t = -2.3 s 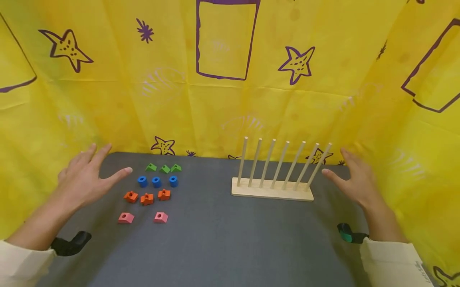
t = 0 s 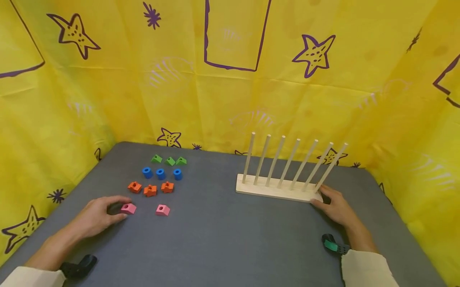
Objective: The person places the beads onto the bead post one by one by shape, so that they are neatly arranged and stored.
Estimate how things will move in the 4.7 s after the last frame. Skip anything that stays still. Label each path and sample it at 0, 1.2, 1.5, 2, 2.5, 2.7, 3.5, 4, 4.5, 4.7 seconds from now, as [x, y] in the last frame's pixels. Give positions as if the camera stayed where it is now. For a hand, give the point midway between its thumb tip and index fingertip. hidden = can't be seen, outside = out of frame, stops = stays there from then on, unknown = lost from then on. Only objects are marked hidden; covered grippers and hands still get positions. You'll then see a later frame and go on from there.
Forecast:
pink bead: [129, 209] [157, 181] [173, 169] [211, 151] [264, 137] [286, 137] [353, 134] [352, 137] [348, 137] [346, 141]
left hand: [125, 211] [152, 184] [168, 172] [208, 152] [263, 140] [284, 139] [354, 134] [354, 136] [350, 132] [348, 134]

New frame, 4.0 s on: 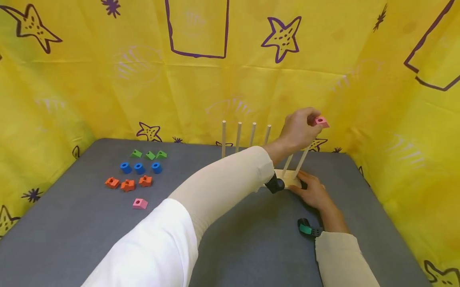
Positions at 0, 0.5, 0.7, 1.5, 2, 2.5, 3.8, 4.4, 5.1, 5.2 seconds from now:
pink bead: [321, 123] [318, 123] [316, 127] [305, 150] [299, 163] hidden [294, 179] stops
left hand: [323, 121] [319, 118] [317, 119] [304, 144] [300, 161] [296, 168] [250, 171] [178, 178] [140, 183] [136, 183]

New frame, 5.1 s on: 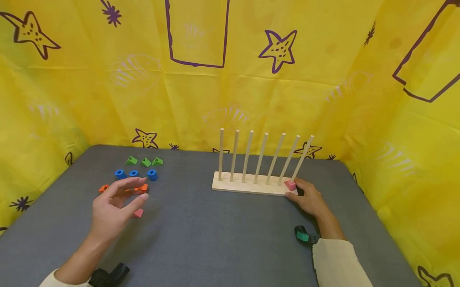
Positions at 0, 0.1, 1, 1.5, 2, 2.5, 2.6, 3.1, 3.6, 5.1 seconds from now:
pink bead: [138, 213] [138, 213] [138, 213] [135, 211] [135, 209] [145, 198] [150, 194] [178, 179] [213, 165] [307, 131]
left hand: [138, 190] [134, 190] [131, 200] [136, 208] [134, 208] [146, 196] [150, 194] [178, 179] [214, 165] [312, 131]

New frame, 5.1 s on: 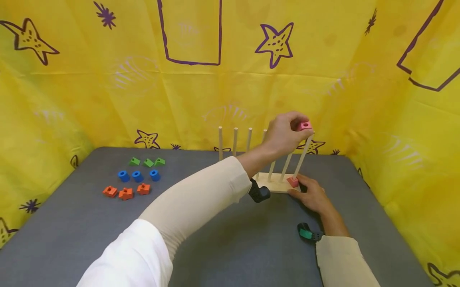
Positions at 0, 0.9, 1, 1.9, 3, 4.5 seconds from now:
pink bead: [305, 127] [315, 128] [314, 127] [305, 147] [296, 170] [295, 178]
left hand: [311, 127] [321, 126] [320, 126] [306, 142] [296, 170] [282, 174]

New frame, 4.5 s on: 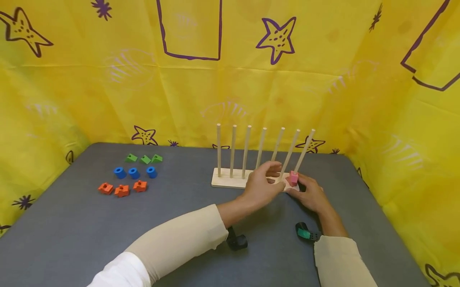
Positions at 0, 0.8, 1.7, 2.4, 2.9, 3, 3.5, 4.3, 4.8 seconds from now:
orange bead: [106, 189] [106, 189] [106, 189] [106, 189] [106, 189] [106, 189] [106, 188] [118, 166] [162, 144]
left hand: [282, 173] [222, 166] [113, 157] [83, 166] [91, 178] [93, 180] [105, 188] [116, 167] [161, 146]

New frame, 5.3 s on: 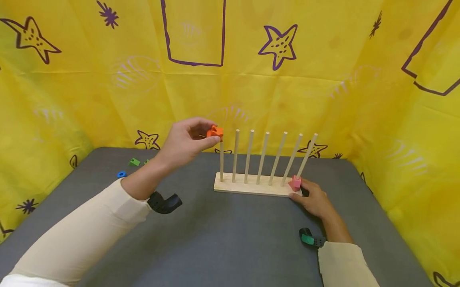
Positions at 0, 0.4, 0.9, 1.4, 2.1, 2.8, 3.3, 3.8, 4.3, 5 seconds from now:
orange bead: [215, 132] [249, 123] [273, 119] [285, 123] [285, 130] [280, 149] [275, 164] [272, 174] [270, 181] [270, 182]
left hand: [215, 135] [250, 125] [274, 119] [287, 124] [286, 128] [278, 147] [275, 164] [272, 176] [268, 181] [252, 179]

